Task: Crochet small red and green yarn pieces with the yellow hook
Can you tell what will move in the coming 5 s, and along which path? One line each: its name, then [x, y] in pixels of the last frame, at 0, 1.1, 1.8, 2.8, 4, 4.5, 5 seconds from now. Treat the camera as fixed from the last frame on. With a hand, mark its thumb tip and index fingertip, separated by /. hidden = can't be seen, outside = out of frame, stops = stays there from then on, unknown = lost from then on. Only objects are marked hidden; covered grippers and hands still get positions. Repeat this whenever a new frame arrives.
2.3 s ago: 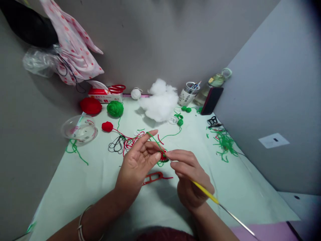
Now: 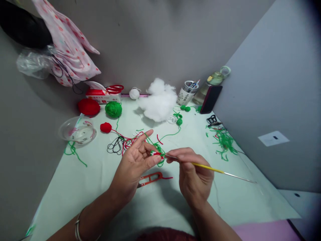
yellow crochet hook: [205, 167] [195, 148] [196, 159] [195, 164] [195, 158] [196, 147] [184, 179]
small red and green crochet piece: [157, 157] [157, 158] [161, 161] [160, 160] [159, 162] [155, 163] [158, 162]
left hand: [163, 154]/[152, 130] [162, 155]/[159, 137] [167, 158]/[163, 139] [164, 156]/[161, 139] [164, 156]/[164, 137] [162, 156]/[165, 142] [164, 153]/[161, 139]
right hand: [184, 162]/[178, 160] [183, 148]/[177, 150] [177, 155]/[172, 155] [172, 157]/[166, 155] [177, 154]/[170, 154] [186, 145]/[179, 149] [166, 161]/[158, 158]

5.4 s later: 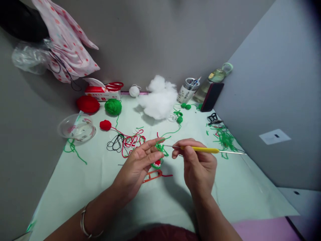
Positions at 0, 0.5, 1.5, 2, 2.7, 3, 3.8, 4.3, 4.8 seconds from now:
yellow crochet hook: [200, 149] [193, 157] [184, 190] [195, 147] [193, 154] [184, 188] [200, 153] [194, 165] [183, 191]
small red and green crochet piece: [157, 161] [162, 161] [157, 161] [148, 163] [152, 167] [153, 167] [148, 165] [154, 171] [153, 169]
left hand: [164, 150]/[164, 138] [168, 154]/[162, 147] [160, 144]/[155, 149] [160, 145]/[153, 152] [159, 144]/[155, 151] [155, 143]/[149, 151] [160, 144]/[156, 151] [163, 150]/[159, 153] [162, 146]/[156, 152]
right hand: [185, 146]/[179, 145] [173, 154]/[168, 152] [166, 164]/[157, 160] [185, 146]/[178, 150] [174, 152]/[167, 153] [165, 166]/[158, 159] [185, 150]/[179, 150] [174, 158]/[167, 156] [166, 168]/[159, 162]

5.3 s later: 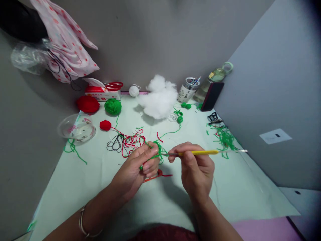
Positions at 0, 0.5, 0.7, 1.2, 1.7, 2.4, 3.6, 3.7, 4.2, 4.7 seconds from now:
yellow crochet hook: [199, 153] [189, 169] [212, 144] [188, 149] [199, 148] [210, 169] [177, 181] [177, 184] [181, 160] [182, 172]
small red and green crochet piece: [142, 167] hidden hidden hidden hidden [164, 171] [158, 159] [159, 161] [150, 163] [141, 157]
orange thread snips: [150, 176] [150, 176] [150, 176] [150, 176] [150, 176] [150, 176] [150, 176] [150, 176] [150, 176] [141, 176]
loose green yarn: [160, 151] [161, 150] [162, 152] [162, 154] [163, 156] [165, 166] [161, 175] [162, 176] [162, 169] [157, 166]
left hand: [161, 145]/[155, 152] [166, 151]/[162, 157] [164, 150]/[158, 155] [161, 150]/[161, 156] [167, 152]/[166, 161] [172, 173]/[162, 169] [157, 164]/[153, 157] [161, 169]/[155, 159] [156, 164]/[155, 156] [149, 160]/[145, 151]
right hand: [186, 150]/[178, 150] [174, 150]/[169, 145] [194, 138]/[187, 135] [168, 145]/[166, 152] [178, 138]/[179, 151] [182, 141]/[177, 147] [161, 159]/[162, 162] [161, 160]/[163, 163] [172, 146]/[172, 152] [145, 179]/[142, 182]

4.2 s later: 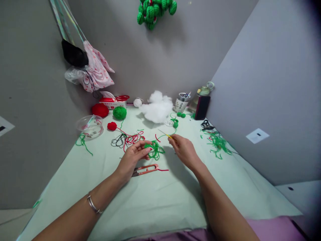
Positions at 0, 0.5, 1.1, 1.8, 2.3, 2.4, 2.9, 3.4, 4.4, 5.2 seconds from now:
yellow crochet hook: [170, 137] [172, 145] stops
small red and green crochet piece: [148, 148] [141, 143] [147, 149] [148, 151] [149, 152] [149, 152] [146, 150] [152, 150] [155, 151] [150, 153]
orange thread snips: [144, 170] [140, 168] [157, 149] [158, 150] [159, 152] [159, 152] [145, 178] stops
left hand: [153, 148]/[152, 145] [147, 144]/[144, 140] [150, 152]/[149, 151] [151, 154]/[152, 153] [151, 155]/[152, 154] [151, 155]/[152, 155] [148, 148]/[146, 148] [155, 154]/[151, 155] [157, 153]/[154, 158] [152, 150]/[147, 156]
right hand: [166, 138]/[167, 144] [143, 168]/[140, 172] [152, 152]/[150, 153] [152, 153]/[153, 158] [151, 155]/[152, 159] [151, 154]/[153, 159] [150, 162]/[152, 164] [153, 150]/[155, 151] [154, 146]/[155, 150] [151, 153]/[149, 151]

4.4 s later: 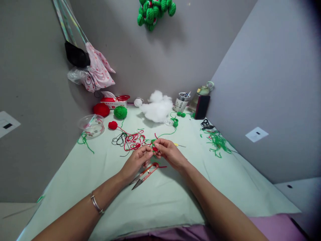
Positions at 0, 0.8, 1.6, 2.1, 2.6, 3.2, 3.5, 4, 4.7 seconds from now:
small red and green crochet piece: [154, 149] [150, 151] [149, 152] [151, 154] [158, 144] [193, 122] stops
loose green yarn: [153, 145] [153, 145] [153, 145] [153, 145] [156, 148] [152, 146] [153, 144] [151, 148] [158, 123]
left hand: [156, 150]/[154, 155] [151, 147]/[147, 154] [152, 146]/[148, 154] [157, 155]/[152, 156] [156, 153]/[154, 156] [143, 141]/[142, 146] [146, 146]/[145, 139] [152, 157]/[154, 159] [148, 127]/[151, 120]
right hand: [153, 144]/[154, 148] [150, 150]/[149, 148] [149, 153]/[150, 149] [150, 147]/[153, 152] [159, 140]/[162, 143] [159, 142]/[160, 139] [159, 139]/[158, 144] [152, 145]/[152, 145] [155, 110]/[155, 118]

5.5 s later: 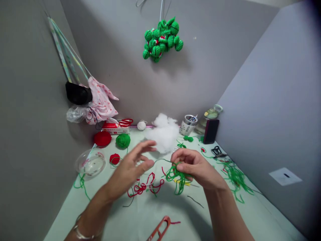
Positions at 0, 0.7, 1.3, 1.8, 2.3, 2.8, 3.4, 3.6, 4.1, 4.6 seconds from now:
yellow crochet hook: [183, 183] [183, 183] [183, 183] [183, 183] [179, 183] [183, 207] [172, 183] [186, 156] [195, 166] [183, 173]
loose green yarn: [177, 176] [185, 160] [177, 171] [175, 168] [149, 166] [156, 163] [139, 152] [149, 161] [155, 165] [161, 167]
left hand: [153, 158]/[154, 144] [91, 134]/[91, 135] [174, 174]/[172, 159] [97, 158]/[96, 173] [98, 135]/[94, 141] [167, 169]/[170, 170] [147, 150]/[145, 153] [159, 160]/[158, 166] [163, 168]/[166, 176] [171, 181]/[177, 175]
right hand: [175, 166]/[172, 163] [192, 147]/[192, 146] [174, 159]/[175, 159] [178, 160]/[176, 159] [185, 183]/[180, 188] [180, 208]/[177, 206] [171, 191]/[168, 191] [180, 158]/[180, 159] [192, 164]/[188, 166] [168, 173]/[169, 177]

